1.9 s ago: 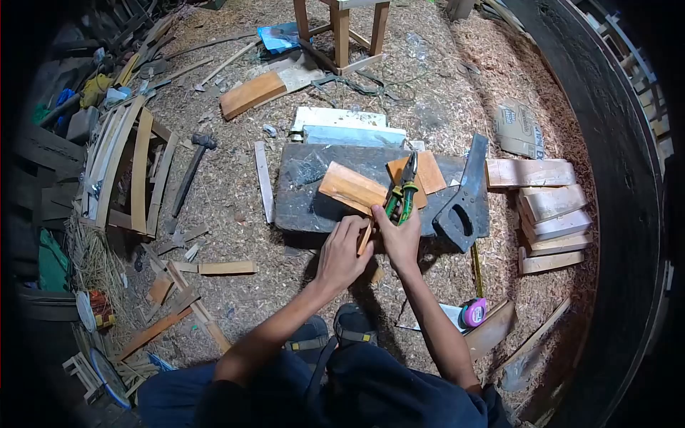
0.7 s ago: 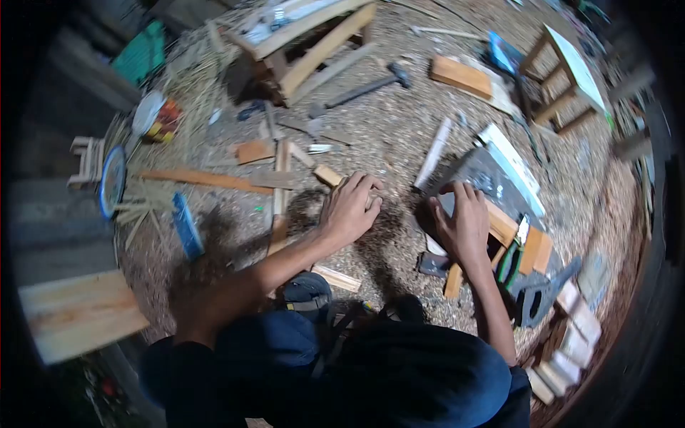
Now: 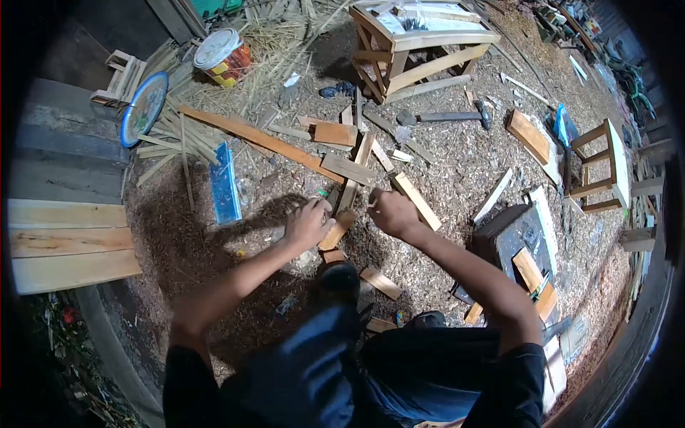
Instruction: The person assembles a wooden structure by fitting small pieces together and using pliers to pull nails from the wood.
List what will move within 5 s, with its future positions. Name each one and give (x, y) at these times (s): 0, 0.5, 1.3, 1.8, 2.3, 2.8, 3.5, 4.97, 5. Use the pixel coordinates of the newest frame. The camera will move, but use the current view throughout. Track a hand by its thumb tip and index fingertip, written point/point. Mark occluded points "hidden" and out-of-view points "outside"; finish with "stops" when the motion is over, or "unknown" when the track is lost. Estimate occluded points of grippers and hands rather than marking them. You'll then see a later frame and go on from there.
short thin wooden slat: (337, 230) (344, 217) (527, 256) (523, 261) (513, 258) (514, 260) (518, 262) stops
left hand: (331, 223)/(326, 212) (338, 231)/(330, 218) (516, 228)/(518, 219) (526, 246)/(522, 235) (518, 251)/(521, 237) (518, 262)/(521, 240) (517, 265)/(529, 239) (530, 249)/(527, 243) (530, 250)/(527, 243)
right hand: (369, 211)/(376, 202) (356, 210)/(360, 208) (523, 277)/(526, 279) (519, 282)/(524, 284) (527, 296)/(537, 294) (525, 295)/(537, 294) (524, 294)/(535, 293) (532, 284)/(545, 281) (532, 284)/(545, 281)

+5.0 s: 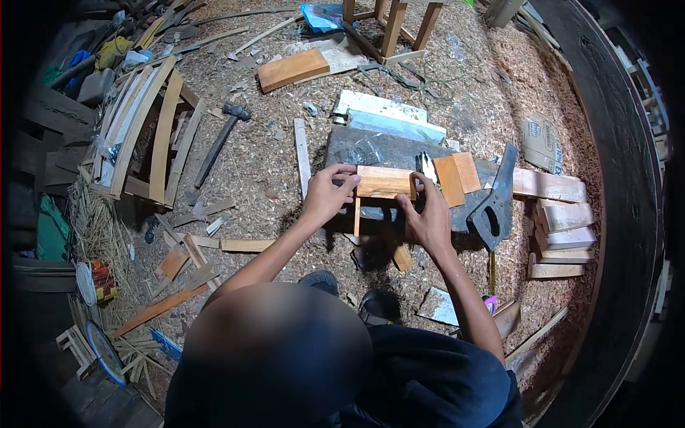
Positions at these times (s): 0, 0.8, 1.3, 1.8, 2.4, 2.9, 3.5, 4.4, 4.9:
left hand: (357, 177)/(354, 171) (358, 179)/(353, 183) (357, 178)/(353, 183) (357, 179)/(353, 182) (340, 161)/(336, 160) (346, 155)/(342, 151) (346, 156)/(342, 150) (341, 150)/(336, 151) (330, 169)/(326, 171)
right hand: (401, 198)/(417, 175) (401, 200)/(416, 177) (400, 199)/(416, 176) (403, 197)/(418, 177) (393, 160)/(395, 151) (371, 148)/(373, 149) (379, 150)/(378, 150) (386, 152)/(383, 146) (389, 175)/(389, 162)

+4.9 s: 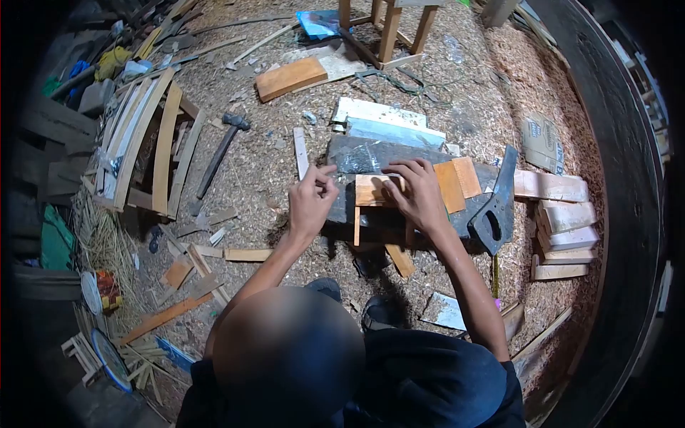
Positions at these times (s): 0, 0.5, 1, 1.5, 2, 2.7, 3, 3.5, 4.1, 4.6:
left hand: (329, 179)/(326, 182) (346, 185)/(342, 178) (362, 175)/(356, 164) (359, 223)/(350, 170) (359, 218)/(356, 171) (361, 216)/(357, 172) stops
right hand: (388, 184)/(388, 171) (383, 189)/(383, 174) (359, 192)/(359, 190) (376, 205)/(380, 193) stops

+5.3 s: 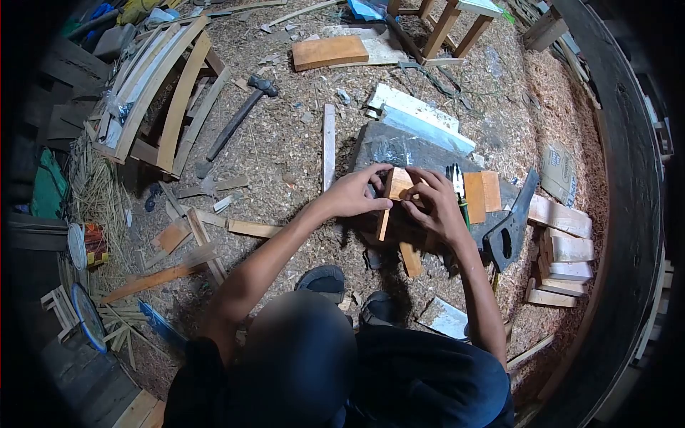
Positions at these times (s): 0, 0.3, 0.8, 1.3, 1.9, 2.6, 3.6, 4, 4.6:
green-handled pliers: (459, 194) (459, 194) (459, 194) (459, 194) (459, 194) (459, 194) (457, 174) (431, 185) (418, 219)
wooden block assembly with attached leg: (402, 186) (402, 187) (403, 186) (403, 186) (405, 186) (435, 191) (426, 192) (412, 186) (423, 190)
left hand: (391, 208)/(387, 166) (391, 208)/(388, 166) (391, 208)/(387, 167) (391, 208)/(387, 167) (391, 207)/(387, 168) (444, 209)/(444, 201) (384, 182)/(382, 175) (377, 184)/(378, 178) (391, 193)/(392, 187)
right hand: (406, 204)/(410, 194) (408, 205)/(411, 195) (407, 205)/(411, 195) (406, 205)/(409, 195) (405, 204)/(410, 195) (450, 215)/(457, 210) (456, 193)/(478, 169) (425, 208)/(445, 182) (401, 243)/(430, 218)

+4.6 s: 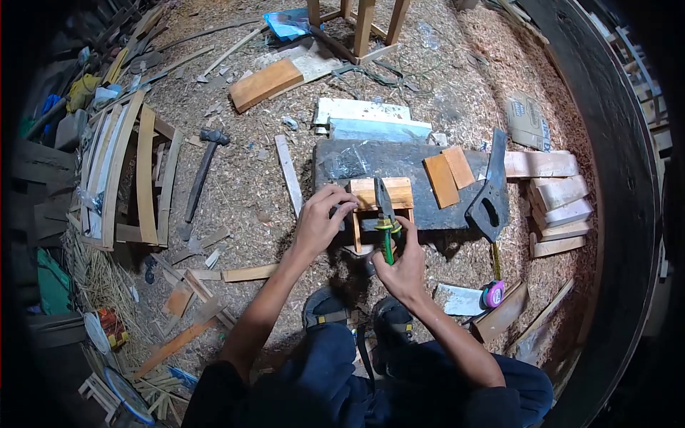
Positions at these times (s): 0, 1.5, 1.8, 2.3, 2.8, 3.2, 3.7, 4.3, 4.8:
green-handled pliers: (386, 223) (381, 224) (379, 223) (370, 220) (371, 221) (365, 216) (367, 215) (370, 211) (382, 212)
left hand: (352, 206)/(352, 200) (354, 206)/(353, 201) (354, 206)/(353, 200) (352, 210)/(351, 200) (353, 211)/(352, 203) (351, 211)/(351, 202) (351, 211)/(350, 203) (349, 210)/(349, 202) (353, 206)/(350, 177)
right hand: (377, 250)/(398, 217) (375, 250)/(394, 220) (373, 250)/(391, 218) (367, 249)/(386, 214) (364, 240)/(385, 210) (359, 236)/(380, 212) (359, 232)/(379, 210) (361, 231)/(383, 207) (373, 226)/(395, 208)

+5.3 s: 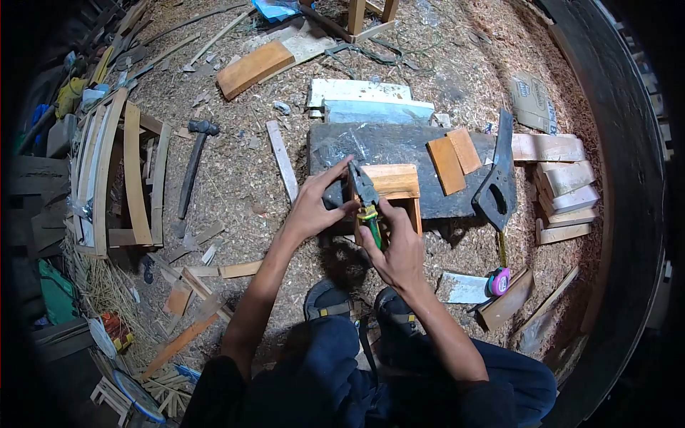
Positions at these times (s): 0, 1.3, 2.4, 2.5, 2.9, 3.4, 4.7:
green-handled pliers: (367, 210) (385, 171) (404, 215) (403, 217) stops
wooden block assembly with attached leg: (386, 181) (380, 187) (398, 221) (397, 223) (387, 233) (388, 233) (387, 224)
short thin wooden slat: (355, 210) (358, 211) (341, 178) stops
left hand: (355, 208)/(350, 155) (357, 207)/(342, 159) (391, 209)/(388, 205) (391, 207)/(387, 203) (390, 205)/(386, 199) (390, 204)/(385, 198) (390, 251)/(379, 209)
right hand: (362, 231)/(382, 200) (393, 197)/(405, 157) (388, 234)/(419, 230) (387, 233)/(417, 230) (390, 230)/(408, 236) stops

